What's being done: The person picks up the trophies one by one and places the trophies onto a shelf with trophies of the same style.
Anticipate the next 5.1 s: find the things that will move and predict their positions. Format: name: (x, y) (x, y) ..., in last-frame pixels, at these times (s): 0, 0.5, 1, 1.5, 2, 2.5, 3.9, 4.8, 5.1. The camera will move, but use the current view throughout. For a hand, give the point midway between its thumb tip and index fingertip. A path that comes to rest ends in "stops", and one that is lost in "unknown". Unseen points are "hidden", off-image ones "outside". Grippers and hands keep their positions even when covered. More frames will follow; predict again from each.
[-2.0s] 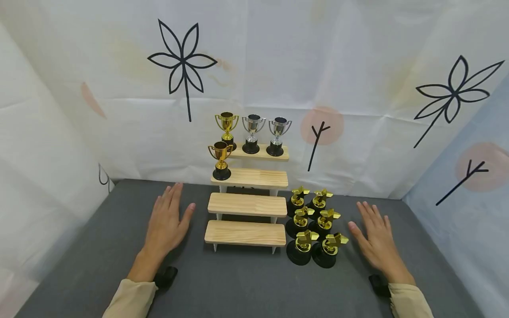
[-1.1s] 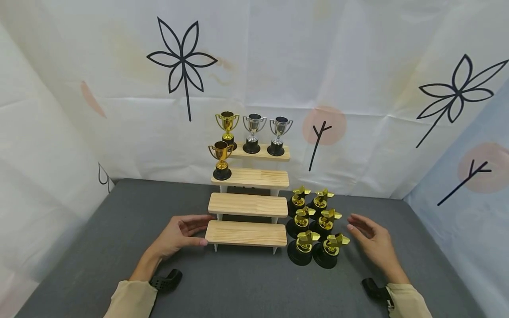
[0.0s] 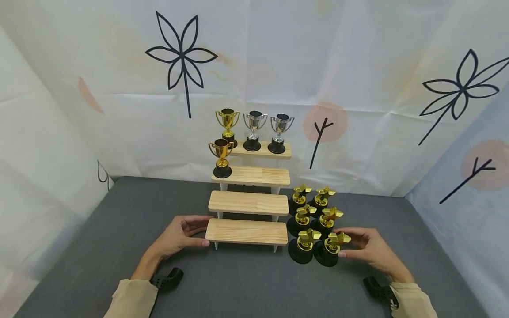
gold star trophy with black base: (331, 247) (331, 247) (331, 247) (333, 247) (348, 237) (334, 210) (252, 162) stops
right hand: (337, 243) (336, 241) (337, 240) (339, 238) (356, 228) (344, 199) (249, 149) (248, 146) (258, 147)

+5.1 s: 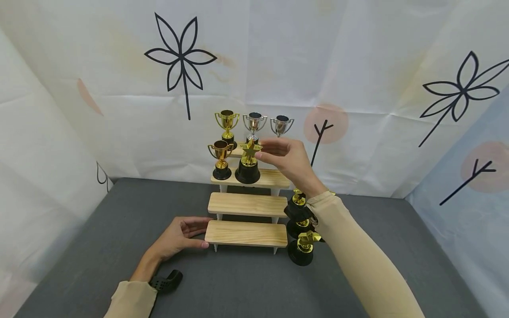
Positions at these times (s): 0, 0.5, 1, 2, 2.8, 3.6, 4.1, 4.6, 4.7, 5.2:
right hand: (257, 149) (288, 170) (309, 206) (321, 225) (305, 240) (306, 238) (307, 238) (311, 236) (311, 235) (317, 230)

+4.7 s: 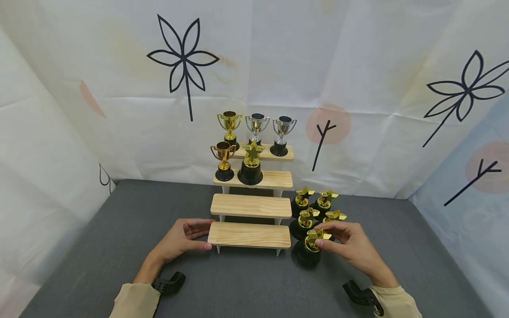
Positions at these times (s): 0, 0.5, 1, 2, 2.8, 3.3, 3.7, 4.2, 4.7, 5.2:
gold star trophy with black base: (312, 246) (315, 241) (319, 233) (300, 192) (287, 167) (279, 165) stops
right hand: (315, 236) (321, 231) (324, 222) (303, 180) (289, 155) (281, 154) (279, 154) (280, 154) (299, 161) (314, 185)

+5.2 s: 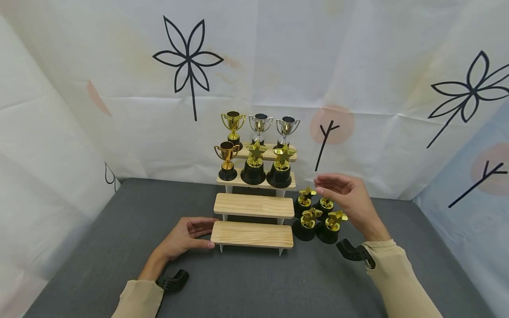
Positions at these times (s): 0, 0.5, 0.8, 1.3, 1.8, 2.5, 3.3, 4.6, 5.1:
gold star trophy with black base: (332, 225) (332, 225) (332, 225) (332, 225) (332, 225) (331, 225) (331, 225) (341, 220) (336, 223)
right hand: (317, 185) (330, 201) (334, 203) (335, 204) (335, 210) (335, 215) (337, 219) (346, 213) (344, 213)

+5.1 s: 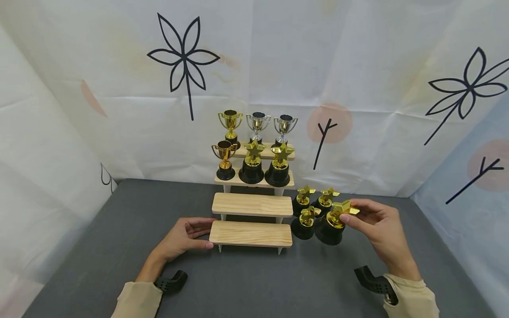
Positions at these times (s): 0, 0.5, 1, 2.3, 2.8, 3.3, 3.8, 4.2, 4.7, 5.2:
gold star trophy with black base: (335, 222) (303, 221) (266, 204) (229, 191) stops
right hand: (343, 211) (310, 209) (269, 194) (227, 181) (224, 182) (232, 185) (259, 195) (285, 206) (301, 203) (314, 200)

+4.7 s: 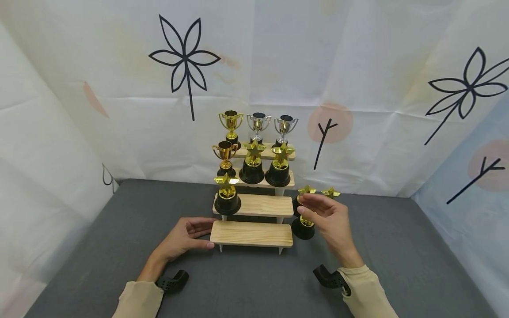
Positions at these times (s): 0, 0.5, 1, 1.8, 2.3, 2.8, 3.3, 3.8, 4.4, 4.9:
gold star trophy with black base: (305, 223) (305, 223) (305, 223) (308, 220) (317, 215) (313, 211) (289, 206) (264, 194) (255, 194) (254, 193)
right hand: (301, 203) (314, 200) (317, 205) (312, 213) (325, 207) (325, 203) (297, 196) (268, 185) (256, 184) (255, 183)

